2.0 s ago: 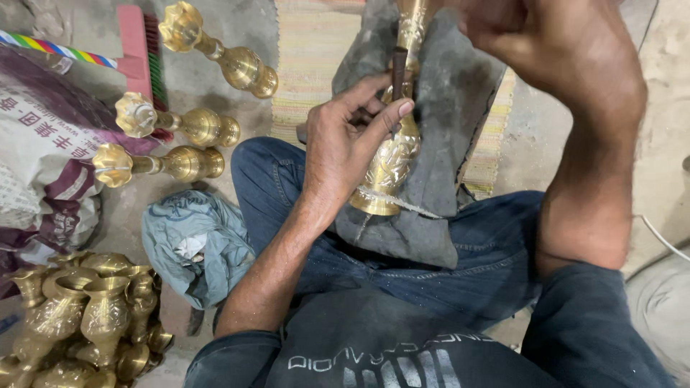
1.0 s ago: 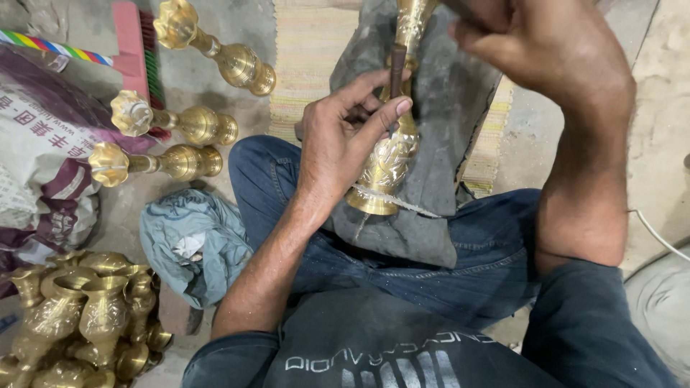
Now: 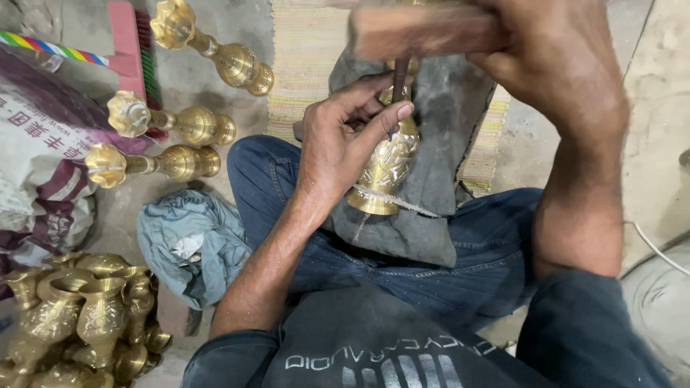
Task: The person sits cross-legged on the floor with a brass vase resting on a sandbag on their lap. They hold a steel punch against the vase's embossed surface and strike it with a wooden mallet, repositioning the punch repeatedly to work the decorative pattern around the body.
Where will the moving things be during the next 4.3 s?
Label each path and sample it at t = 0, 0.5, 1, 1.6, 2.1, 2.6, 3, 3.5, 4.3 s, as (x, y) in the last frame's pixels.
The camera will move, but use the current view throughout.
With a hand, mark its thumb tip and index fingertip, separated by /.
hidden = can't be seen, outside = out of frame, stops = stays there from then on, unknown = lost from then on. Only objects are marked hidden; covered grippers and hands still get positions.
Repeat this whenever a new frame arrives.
steel punch: (398, 88) (399, 84) (399, 91) (398, 87) (397, 94) (397, 91) (396, 90) (395, 93) (391, 109)
wooden mallet: (431, 31) (502, 20) (450, 28) (472, 19) (440, 42) (438, 39) (437, 37) (487, 28) (438, 60)
left hand: (407, 112)/(398, 77) (405, 110)/(402, 74) (405, 116)/(399, 81) (405, 114)/(404, 77) (404, 115)/(397, 84) (404, 117)/(400, 83) (403, 117)/(401, 82) (400, 120)/(399, 85) (399, 132)/(391, 96)
right hand: (484, 42)/(487, 10) (472, 36)/(511, 23) (482, 56)/(487, 31) (480, 43)/(503, 27) (487, 60)/(494, 24) (472, 51)/(510, 42) (471, 50)/(510, 41) (462, 50)/(502, 28) (492, 69)/(515, 36)

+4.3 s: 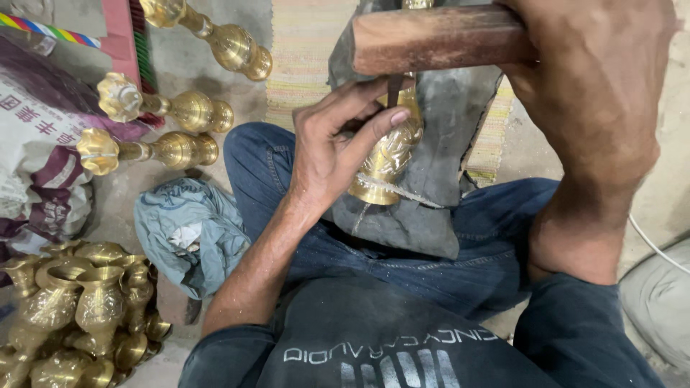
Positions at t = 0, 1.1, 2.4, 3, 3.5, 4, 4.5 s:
steel punch: (394, 94) (397, 97) (325, 54) (413, 92) (410, 92) (410, 95) (397, 71)
wooden mallet: (444, 40) (503, 28) (433, 29) (469, 35) (510, 28) (532, 37) (522, 25)
left hand: (401, 118)/(393, 80) (402, 124)/(390, 85) (341, 64)/(333, 32) (409, 121)/(407, 93) (404, 123)/(403, 92) (405, 125)/(405, 86) (400, 92)/(403, 56)
right hand: (502, 50)/(527, 13) (481, 53)/(504, 37) (430, 90)/(456, 51) (486, 48)/(511, 8) (499, 57)/(512, 18) (490, 51)/(525, 58) (498, 28)/(523, 11)

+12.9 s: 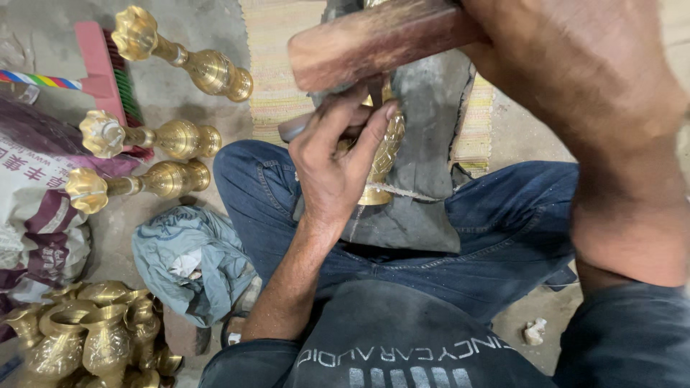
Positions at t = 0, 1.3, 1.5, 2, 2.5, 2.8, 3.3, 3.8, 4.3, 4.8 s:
steel punch: (376, 95) (391, 58) (392, 57) (389, 60) (391, 60) (390, 61) (391, 62) (383, 67) (386, 67) (389, 66)
wooden mallet: hidden outside outside outside outside outside outside outside outside (429, 2)
left hand: (386, 111)/(366, 96) (398, 83)/(398, 50) (397, 83)/(396, 51) (395, 83)/(396, 50) (396, 82)/(397, 46) (397, 83)/(400, 46) (396, 85)/(401, 49) (390, 91)/(395, 53) (393, 93)/(400, 58) (393, 92)/(401, 55)

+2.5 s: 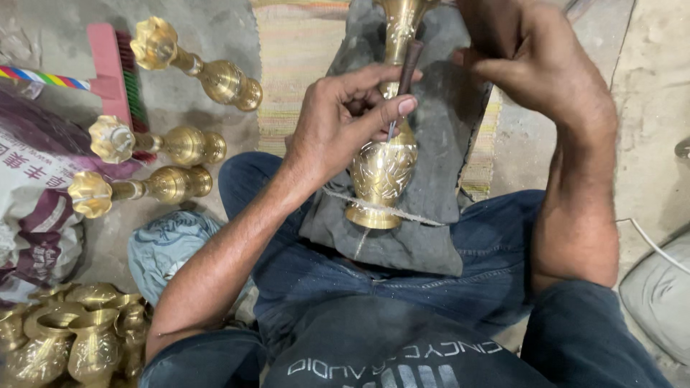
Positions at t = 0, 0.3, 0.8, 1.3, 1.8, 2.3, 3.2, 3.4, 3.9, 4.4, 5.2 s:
wooden mallet: (492, 24) (451, 28) (493, 28) (498, 23) (492, 30) (442, 32) (514, 24) (474, 31) (492, 29) (493, 31) (510, 28)
right hand: (472, 63)/(502, 40) (481, 65)/(497, 38) (465, 57)/(494, 41) (474, 51)/(509, 38) (467, 54)/(493, 38) (468, 55)/(507, 48) (480, 46)/(518, 49) (473, 54)/(512, 61) (471, 66)/(489, 55) (468, 60)/(492, 42) (465, 43)/(484, 44)

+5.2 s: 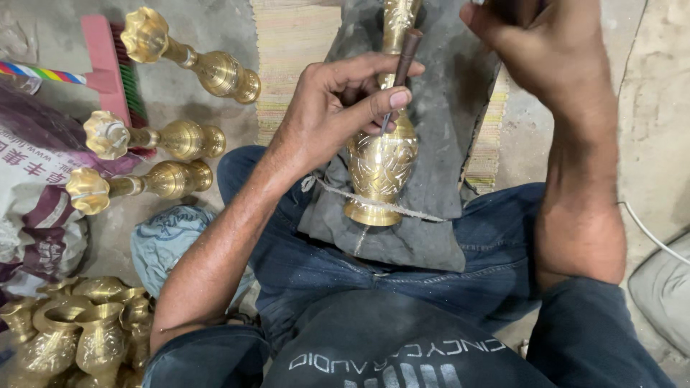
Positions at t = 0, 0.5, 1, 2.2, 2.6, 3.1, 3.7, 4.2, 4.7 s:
steel punch: (400, 79) (401, 79) (400, 83) (377, 82) (394, 116) (397, 119) (397, 118) (399, 119) (405, 117)
wooden mallet: (517, 11) (495, 22) (444, 16) (465, 23) (427, 45) (442, 61) (476, 50) (427, 70) (493, 61)
left hand: (404, 102)/(414, 65) (403, 103)/(416, 70) (403, 105)/(417, 72) (389, 115)/(390, 77) (396, 144)/(386, 111) (398, 144)/(390, 108) stops
right hand: (470, 28)/(490, 29) (471, 36)/(496, 29) (474, 46)/(497, 21) (470, 44)/(490, 34) (490, 68)/(520, 44) (490, 74)/(519, 50) (514, 69)/(545, 45) (500, 85)/(520, 50) (502, 82)/(517, 54)

